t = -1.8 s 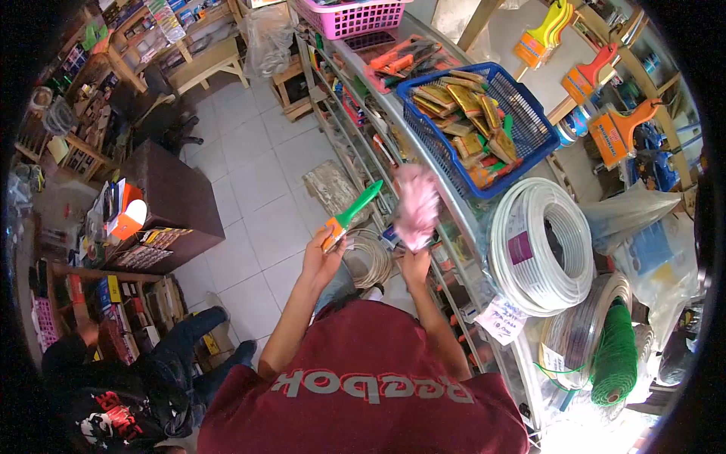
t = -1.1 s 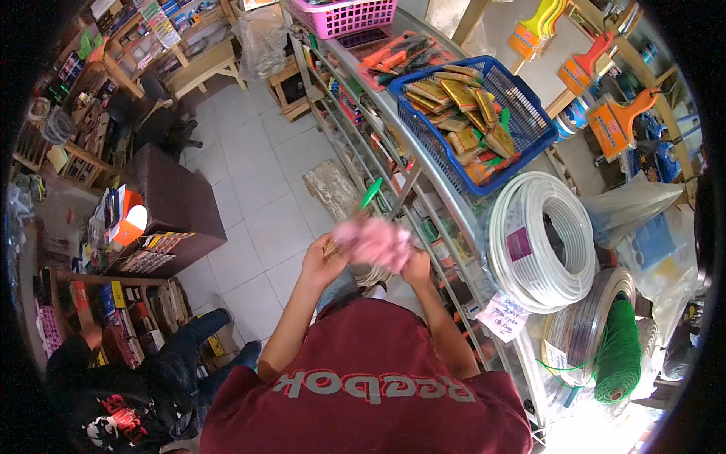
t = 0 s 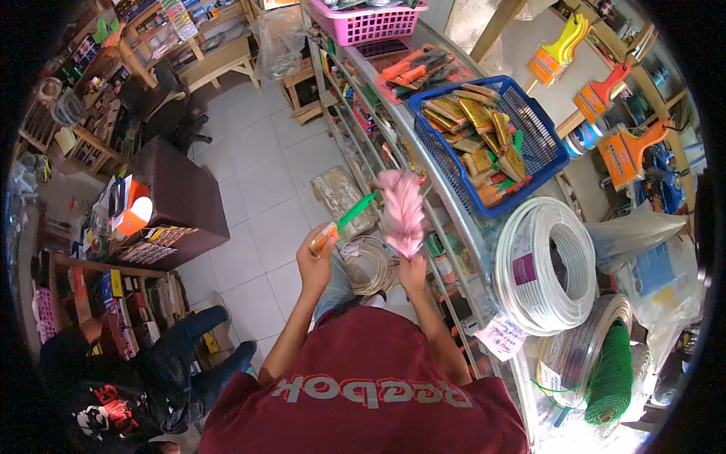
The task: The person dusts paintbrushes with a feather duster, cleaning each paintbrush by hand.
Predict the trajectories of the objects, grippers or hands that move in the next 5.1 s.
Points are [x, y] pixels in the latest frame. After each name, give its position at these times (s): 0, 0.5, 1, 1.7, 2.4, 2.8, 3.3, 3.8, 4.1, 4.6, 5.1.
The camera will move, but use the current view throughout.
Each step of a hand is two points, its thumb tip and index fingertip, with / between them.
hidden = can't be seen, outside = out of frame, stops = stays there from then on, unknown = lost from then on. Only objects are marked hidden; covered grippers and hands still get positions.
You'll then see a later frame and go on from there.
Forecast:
pink feather duster: [403, 216] [382, 225] [371, 235] [381, 249] [426, 325] [431, 324] [427, 322] [428, 325] stops
green paintbrush with orange sleeve: [343, 222] [346, 226] [337, 236] [346, 214] [472, 98] [543, 26] [539, 24] [550, 46] [556, 51] stops
left hand: [333, 238]/[329, 225] [331, 251]/[343, 235] [323, 250]/[338, 243] [334, 228]/[336, 221] [447, 123]/[448, 104] [531, 31]/[528, 23] [526, 20]/[529, 27] [543, 57]/[536, 63] [538, 103]/[529, 91] [503, 180]/[534, 164] [506, 181]/[523, 167]
right hand: [396, 253]/[400, 253] [400, 261]/[405, 263] [402, 269]/[406, 266] [397, 280]/[398, 274] [415, 311]/[429, 300] [424, 310]/[436, 304] [424, 308]/[432, 301] [421, 319]/[430, 311] [420, 322]/[428, 317] [419, 326]/[425, 324] [417, 327]/[421, 328]

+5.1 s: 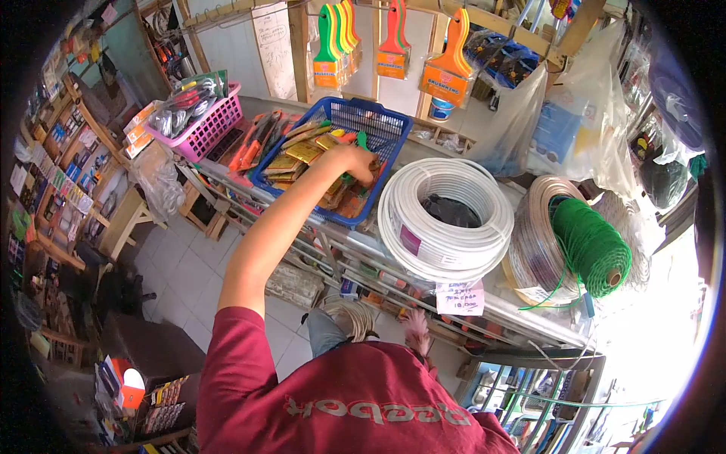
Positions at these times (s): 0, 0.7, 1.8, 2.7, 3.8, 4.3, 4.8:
pink feather duster: [416, 333] [420, 338] [282, 285] [198, 225] [201, 199] [210, 201] [213, 191]
green-handled paintbrush: [363, 148] [364, 152] [306, 322] [213, 281] [218, 270] [228, 259] [226, 249]
gold paintbrush sleeve: hidden [363, 164] [301, 350] [218, 311] [226, 306] [233, 282] [228, 269]
left hand: [362, 182]/[373, 159] [381, 140]/[374, 139] [287, 327]/[299, 327] [209, 299]/[226, 274] [221, 301]/[228, 273] [243, 286]/[237, 274] [230, 290]/[241, 296]
right hand: [403, 340]/[408, 338] [401, 341]/[407, 344] [319, 307]/[320, 322] [211, 264]/[221, 270] [212, 238]/[217, 239] [221, 234]/[227, 231] [224, 230]/[230, 225]

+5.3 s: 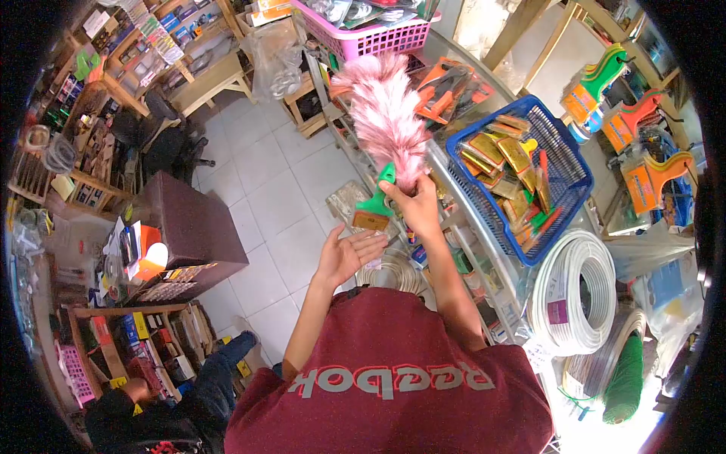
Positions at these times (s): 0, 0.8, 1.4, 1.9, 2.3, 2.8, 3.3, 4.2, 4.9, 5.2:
pink feather duster: [389, 119] [397, 125] [377, 135] [393, 144] [380, 147] [372, 206] [415, 190] [419, 196] [376, 193] [374, 183]
green-handled paintbrush: [378, 202] [381, 207] [380, 220] [386, 226] [382, 230] [343, 218] [354, 208] [365, 222] [313, 205] [295, 195]
gold paintbrush sleeve: [370, 221] [373, 231] [378, 250] [382, 257] [383, 259] [359, 240] [364, 235] [359, 250] [320, 225] [303, 215]
left hand: [342, 223]/[376, 231] [365, 239]/[375, 233] [380, 261]/[385, 246] [384, 267]/[390, 251] [382, 251]/[390, 249] [350, 227]/[361, 225] [358, 226]/[363, 223] [358, 242]/[362, 239] [304, 232]/[301, 219] [279, 218]/[275, 199]
right hand: [383, 186]/[391, 177] [387, 185]/[395, 175] [379, 187]/[387, 182] [388, 194]/[393, 191] [383, 197]/[390, 197] [400, 235]/[397, 237] [408, 237]/[410, 226] [403, 235]/[409, 229] [363, 227]/[366, 219] [351, 220]/[354, 213]

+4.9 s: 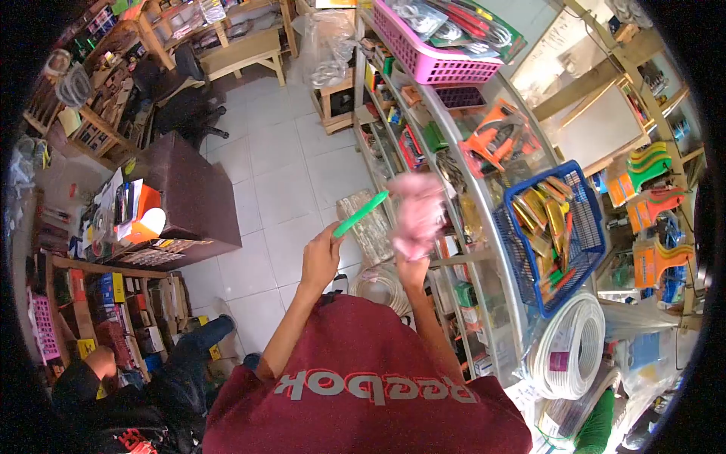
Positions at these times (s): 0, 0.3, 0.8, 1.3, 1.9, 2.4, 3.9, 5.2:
pink feather duster: [416, 218] [417, 208] [379, 221] [428, 223] [426, 236] [422, 217] [408, 257] [399, 246]
green-handled paintbrush: [355, 217] [339, 203] [338, 205] [387, 211] [408, 211] [399, 204] [406, 261] [371, 213]
gold paintbrush sleeve: [360, 241] [345, 226] [320, 202] [367, 194] hidden hidden [392, 294] [378, 250]
left hand: [340, 243]/[339, 229] [315, 222]/[317, 201] [320, 212]/[329, 191] [366, 211]/[382, 192] [391, 207]/[405, 191] [379, 199]/[394, 183] [388, 273]/[403, 269] [374, 229]/[383, 219]
right hand: [396, 248]/[400, 241] [386, 239]/[389, 233] [393, 262]/[399, 259] [424, 271]/[429, 267] [439, 274]/[441, 264] [429, 268]/[430, 259] [426, 272]/[421, 265] [421, 274]/[421, 265]

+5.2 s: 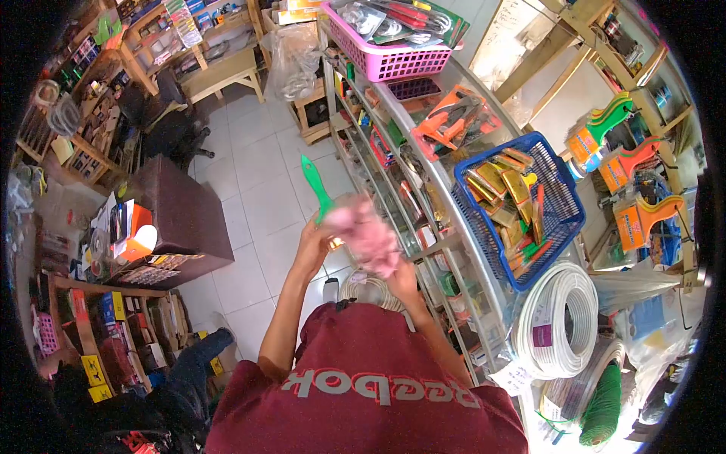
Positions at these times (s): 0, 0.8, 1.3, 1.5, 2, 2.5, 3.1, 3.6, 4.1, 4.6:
pink feather duster: [365, 236] [377, 229] [382, 224] [380, 223] [391, 221] [347, 244] [379, 229] [404, 209] [397, 208] [419, 211]
green-handled paintbrush: [324, 202] [328, 198] [324, 202] [323, 206] [327, 213] [316, 244] [332, 253] [343, 240] [339, 240] [351, 225]
gold paintbrush sleeve: [335, 236] [343, 222] [341, 226] [340, 225] [343, 236] [326, 244] [308, 253] [320, 245] [328, 249] [349, 221]
left hand: [327, 216]/[338, 208] [326, 208]/[337, 202] [326, 216]/[327, 207] [325, 217]/[323, 208] [320, 222]/[325, 213] [291, 219]/[323, 211] [285, 214]/[316, 213] [288, 209]/[317, 203] [293, 213]/[330, 197] [328, 223]/[353, 210]
right hand: [390, 262]/[389, 253] [393, 265]/[393, 261] [388, 260]/[389, 258] [393, 260]/[395, 257] [393, 265]/[389, 259] [376, 281]/[373, 272] [377, 267]/[375, 265] [376, 252]/[376, 247] [374, 253]/[375, 254] [384, 248]/[384, 250]

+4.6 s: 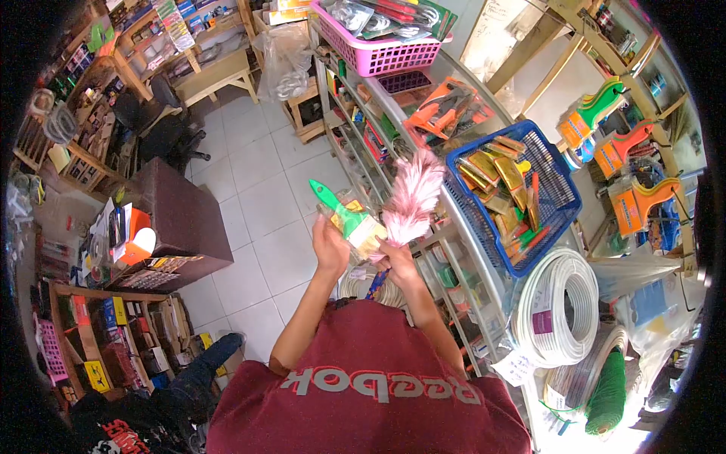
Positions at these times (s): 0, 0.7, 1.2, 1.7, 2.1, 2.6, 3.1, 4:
pink feather duster: [413, 201] [403, 202] [356, 196] [369, 172] [391, 168] [377, 197] [350, 246] [354, 246]
green-handled paintbrush: [346, 217] [328, 221] [265, 189] [291, 205] [306, 210] [300, 207] [326, 270] [340, 277]
gold paintbrush sleeve: [344, 213] [325, 210] hidden hidden hidden hidden hidden hidden
left hand: [322, 215]/[347, 203] [310, 209]/[331, 211] [273, 185]/[275, 180] [269, 187]/[281, 189] [277, 203]/[285, 202] [279, 214]/[283, 213] [323, 274]/[320, 266] [336, 282]/[333, 274]
right hand: [379, 239]/[379, 242] [365, 241]/[365, 236] [339, 232]/[337, 227] [334, 209]/[335, 196] [365, 209]/[367, 203] [376, 238]/[375, 234] [377, 262]/[378, 262] [381, 263]/[383, 260]

